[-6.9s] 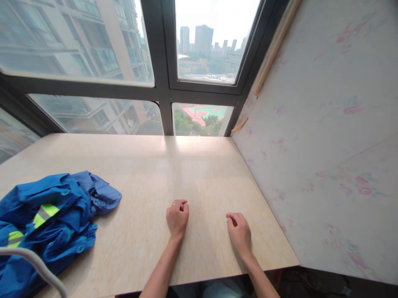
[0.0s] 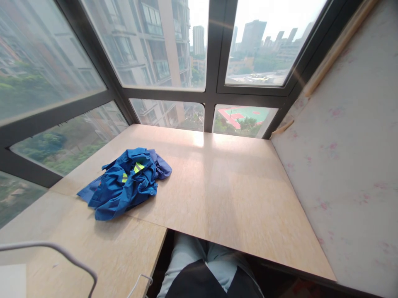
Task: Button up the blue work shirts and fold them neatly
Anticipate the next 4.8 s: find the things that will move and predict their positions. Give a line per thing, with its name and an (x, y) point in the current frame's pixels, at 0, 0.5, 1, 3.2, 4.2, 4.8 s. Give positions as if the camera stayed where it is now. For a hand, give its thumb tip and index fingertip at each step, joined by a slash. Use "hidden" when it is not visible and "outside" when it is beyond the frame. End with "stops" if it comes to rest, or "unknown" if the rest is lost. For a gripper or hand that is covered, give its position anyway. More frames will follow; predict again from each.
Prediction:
dark blue work shirt with yellow reflective stripes: (126, 184) (126, 184) (126, 184) (215, 196) (232, 209) (233, 173)

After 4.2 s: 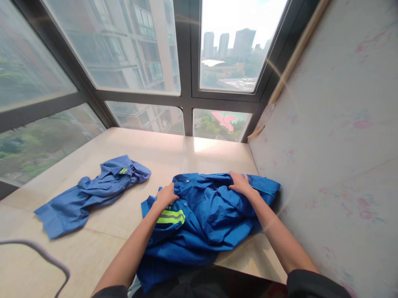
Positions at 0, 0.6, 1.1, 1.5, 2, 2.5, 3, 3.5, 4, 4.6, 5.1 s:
dark blue work shirt with yellow reflective stripes: (204, 217) (202, 181) (200, 190) (198, 186) (198, 191) (199, 193) (195, 191) (196, 190) (198, 189) (198, 187) (197, 185)
left hand: (178, 197)/(175, 187) (186, 150)/(180, 142) (169, 190)/(162, 187) (166, 171)/(169, 171) (171, 189)/(168, 187) (173, 211)/(174, 214) (141, 197)/(148, 196) (172, 210)/(170, 226) (186, 212)/(176, 200) (168, 201)/(166, 192) (184, 232)/(190, 218)
right hand: (231, 186)/(229, 174) (230, 161)/(233, 149) (235, 187)/(234, 179) (221, 173)/(223, 167) (222, 188)/(225, 179) (217, 202)/(216, 193) (227, 178)/(230, 179) (211, 196)/(215, 195) (218, 206)/(218, 207) (253, 183)/(255, 183) (210, 230)/(200, 219)

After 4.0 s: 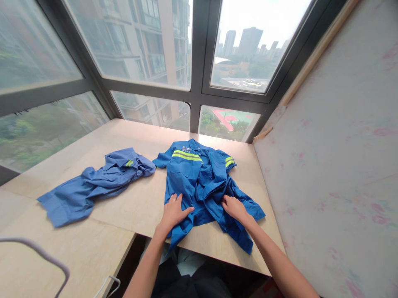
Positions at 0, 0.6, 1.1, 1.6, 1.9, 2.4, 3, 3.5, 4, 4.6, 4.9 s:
dark blue work shirt with yellow reflective stripes: (203, 186) (204, 184) (203, 182) (202, 185) (203, 188) (204, 190) (199, 192) (195, 195) stops
left hand: (191, 208)/(181, 195) (174, 195)/(171, 186) (189, 226)/(195, 213) unknown
right hand: (223, 203)/(223, 204) (260, 183)/(262, 184) (215, 226)/(206, 215) (222, 209)/(218, 211) (216, 226)/(212, 228) (194, 182)/(196, 177) (190, 173)/(194, 174) (195, 150)/(199, 152) (174, 188)/(175, 185) (189, 202)/(184, 187) (184, 212)/(185, 206)

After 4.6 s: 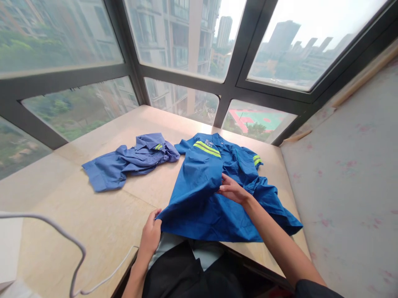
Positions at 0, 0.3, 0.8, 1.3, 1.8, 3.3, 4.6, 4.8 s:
left hand: (159, 217)/(162, 211) (164, 204)/(169, 207) (182, 214)/(181, 215) (160, 201)/(155, 194) (217, 202)/(213, 189) (224, 196)/(220, 189) (212, 198)/(208, 186) (211, 200)/(208, 186)
right hand: (219, 190)/(212, 176) (211, 199)/(210, 194) (224, 197)/(225, 202) (250, 195)/(250, 188) (255, 209)/(253, 199) (242, 162)/(239, 156) (232, 150)/(235, 139) (225, 158)/(225, 149)

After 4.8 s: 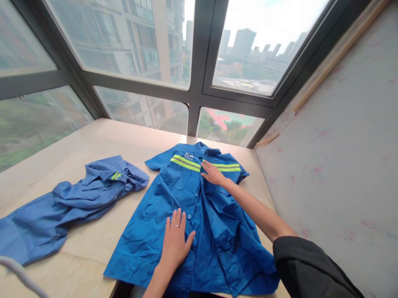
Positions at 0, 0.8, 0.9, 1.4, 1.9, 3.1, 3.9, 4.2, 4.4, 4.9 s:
left hand: (191, 231)/(186, 213) (192, 240)/(184, 217) (192, 241)/(184, 217) (191, 245)/(184, 220) (192, 245)/(184, 220) (191, 241)/(183, 218) (194, 265)/(199, 249) (193, 284)/(199, 262) (188, 284)/(196, 265) (190, 271)/(193, 260)
right hand: (203, 173)/(201, 162) (190, 182)/(189, 175) (189, 185)/(189, 176) (196, 173)/(198, 163) (204, 171)/(203, 171) (216, 246)/(211, 225) (230, 265)/(222, 258) (230, 271)/(225, 269) (229, 269)/(227, 272) (230, 264)/(224, 261)

